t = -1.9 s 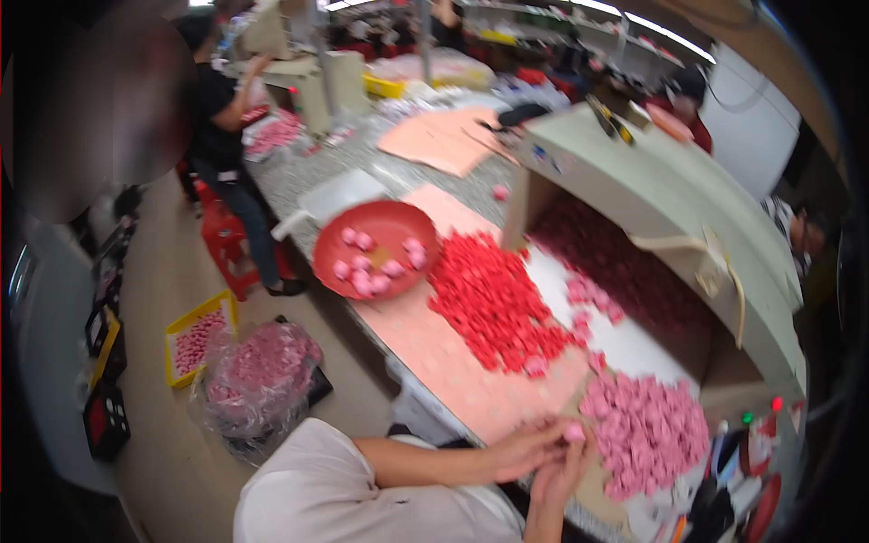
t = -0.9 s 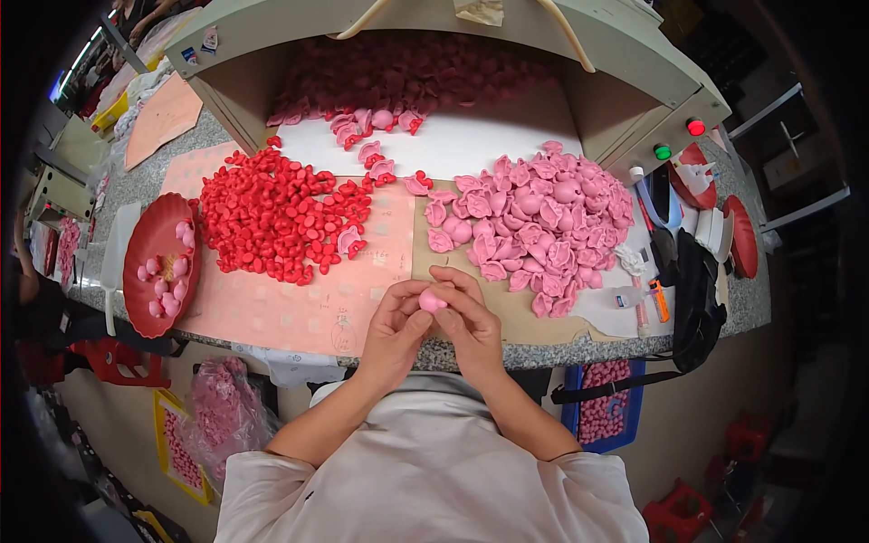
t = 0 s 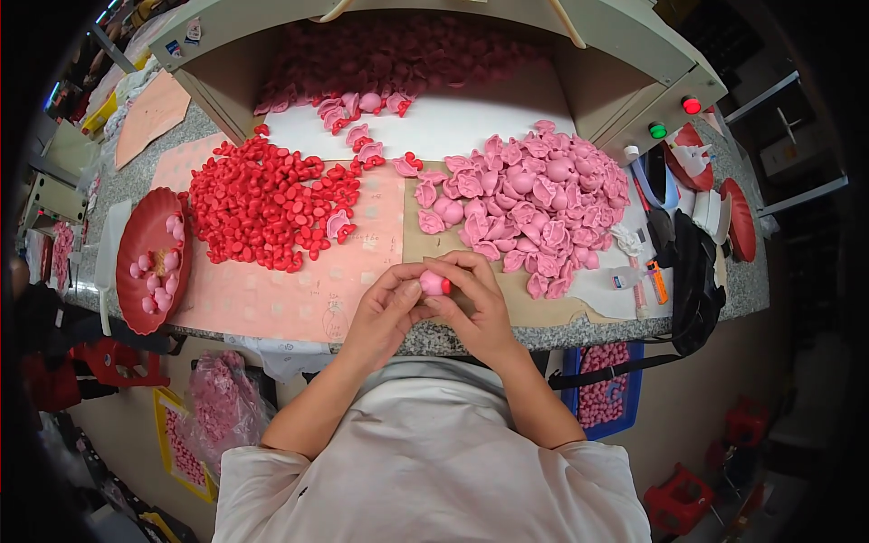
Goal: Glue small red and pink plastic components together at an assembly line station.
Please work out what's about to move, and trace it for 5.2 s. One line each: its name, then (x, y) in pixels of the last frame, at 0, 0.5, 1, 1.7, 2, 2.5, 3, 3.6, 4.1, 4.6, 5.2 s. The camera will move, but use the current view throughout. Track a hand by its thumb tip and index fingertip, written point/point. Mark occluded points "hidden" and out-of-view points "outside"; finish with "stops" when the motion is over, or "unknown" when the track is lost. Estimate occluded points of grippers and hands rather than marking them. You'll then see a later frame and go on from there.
left hand: (410, 286)/(424, 267) (416, 283)/(424, 277) (423, 284)/(425, 274) (430, 284)/(429, 271) (432, 283)/(429, 270) (433, 284)/(430, 271) (431, 282)/(428, 269) (428, 283)/(434, 268) stops
right hand: (433, 301)/(430, 267) (440, 290)/(434, 255) (448, 290)/(431, 253) (452, 289)/(435, 254) unknown

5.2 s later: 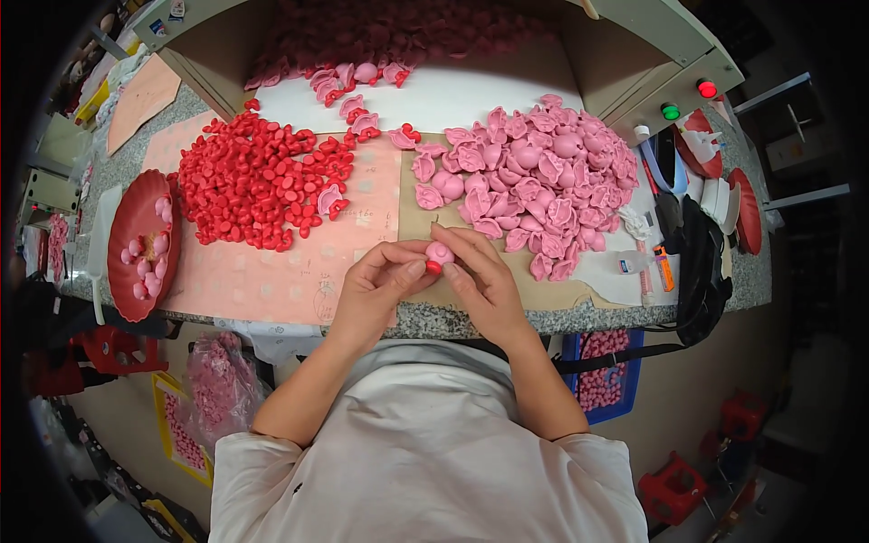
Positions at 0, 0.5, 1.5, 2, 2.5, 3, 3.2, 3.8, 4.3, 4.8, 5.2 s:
pink toy figure with red feet: (439, 257) (437, 268) (420, 256) (437, 329) (434, 336) (430, 332) (430, 323) (451, 289) (441, 270) (437, 261) (433, 265)
left hand: (416, 265)/(420, 258) (422, 264)/(422, 258) (400, 252)/(399, 244) (391, 380)/(394, 367) (390, 395)/(394, 377) (387, 382)/(388, 370) (382, 372)/(386, 361) (417, 299)/(418, 293) (417, 274)/(416, 268) (425, 280)/(420, 245) (428, 286)/(425, 243)
right hand: (448, 268)/(439, 230) (450, 275)/(432, 244) (426, 262)/(407, 234) (412, 390)/(402, 346) (413, 391)/(405, 346) (403, 389)/(394, 346) (407, 370)/(391, 335) (435, 310)/(419, 281) (440, 286)/(422, 251) (441, 281)/(448, 229) (438, 285)/(438, 252)

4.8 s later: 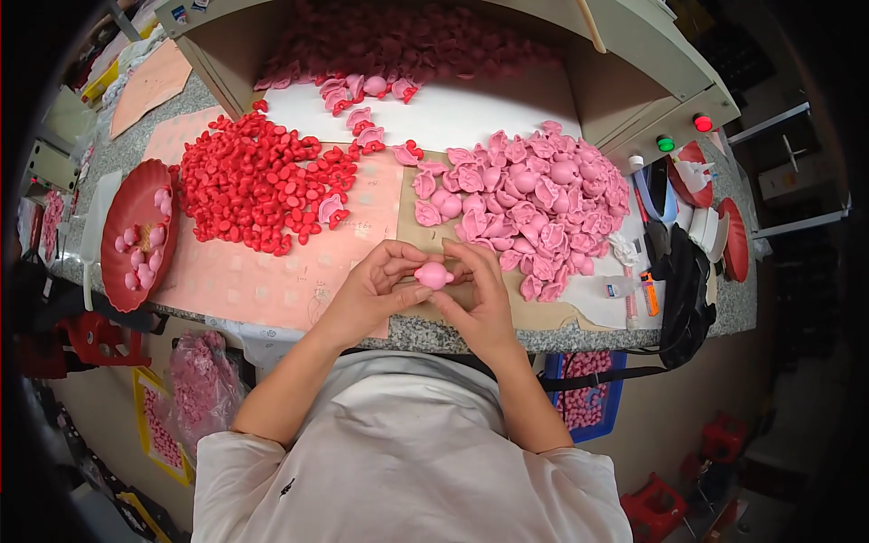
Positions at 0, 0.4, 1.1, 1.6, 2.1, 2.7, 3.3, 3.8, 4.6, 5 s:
pink toy figure with red feet: (433, 276) (428, 280) (232, 224) (154, 249) stops
pink half shell with red feet: (338, 100) (338, 100) (338, 100) (338, 100) (343, 87) (356, 257) (373, 265) (386, 264) (397, 272) (399, 272)
small clear glue bottle: (621, 288) (621, 288) (621, 288) (621, 288) (621, 288) (606, 294) (463, 274) (488, 276) (473, 282) (473, 282)
left hand: (425, 293)/(422, 260) (428, 299)/(427, 258) (193, 246)/(191, 219) (171, 188)/(163, 169) (369, 88)/(361, 67) (364, 284)/(361, 233) (344, 268)/(367, 239) (363, 252)/(392, 237) (384, 256)/(411, 248) (388, 258)/(414, 249)
right hand: (438, 295)/(449, 245) (436, 299)/(438, 267) (456, 320)/(440, 305) (520, 314)/(516, 287) (647, 315)/(666, 311) (604, 301)/(613, 286) (456, 283)/(454, 266) (493, 271)/(486, 264) (466, 279)/(481, 268) (466, 279)/(482, 268)

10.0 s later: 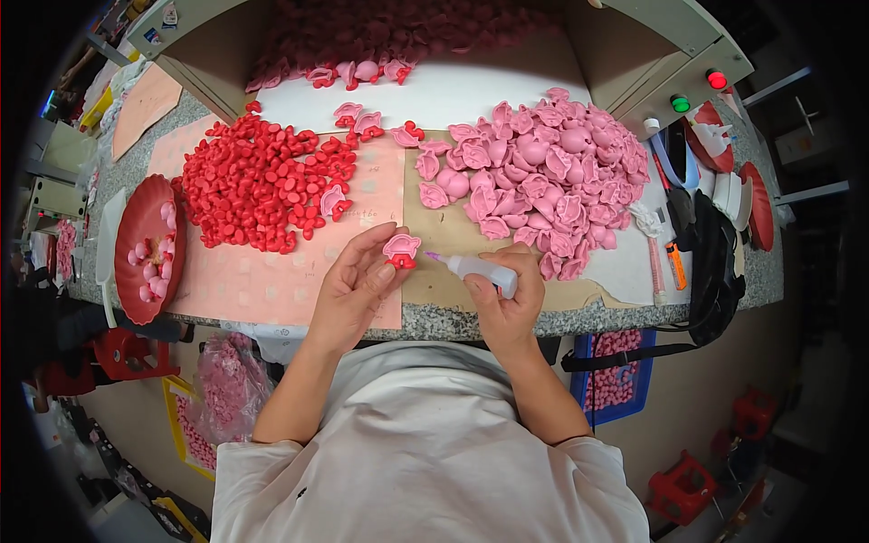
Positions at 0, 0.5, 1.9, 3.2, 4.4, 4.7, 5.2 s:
pink half shell with red feet: (401, 249) (399, 250) (393, 251) (407, 234) (381, 282) stops
small clear glue bottle: (483, 273) (477, 279) (484, 271) (643, 253) (630, 267) stops
plain pink half shell: hidden hidden hidden hidden (461, 272) (452, 272) (442, 275)
right hand: (467, 274)/(488, 261) (460, 280)/(481, 267) (483, 271)/(492, 259) (632, 260)/(648, 250) (477, 287)/(478, 260) (454, 288)/(459, 256) (445, 290)/(442, 258)

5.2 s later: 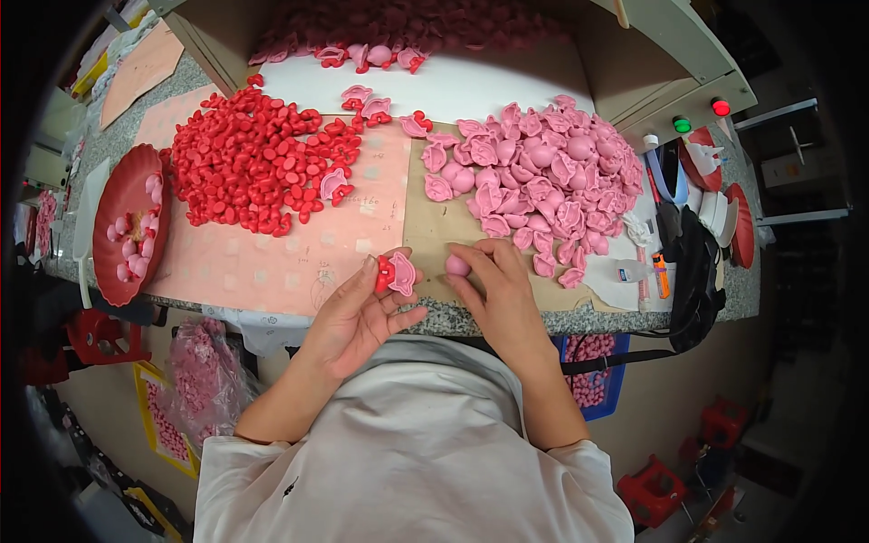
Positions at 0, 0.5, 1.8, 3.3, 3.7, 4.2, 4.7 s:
pink half shell with red feet: (396, 274) (410, 283) (433, 308) (472, 280) (479, 280) (468, 286) (449, 275)
plain pink half shell: (458, 266) (448, 284) (448, 305) (477, 288) (485, 289) (479, 292) (460, 277)
left hand: (363, 262)/(404, 254) (381, 270)/(414, 261) (424, 309)/(429, 297) (459, 325)/(446, 254) (457, 314)/(459, 256) (461, 309)/(488, 263) (447, 294)/(447, 261)
right hand: (459, 282)/(459, 249) (451, 304)/(451, 265) (451, 324)/(439, 285) (495, 281)/(463, 268) (503, 271)/(472, 273) (498, 267)/(464, 271) (464, 295)/(463, 261)

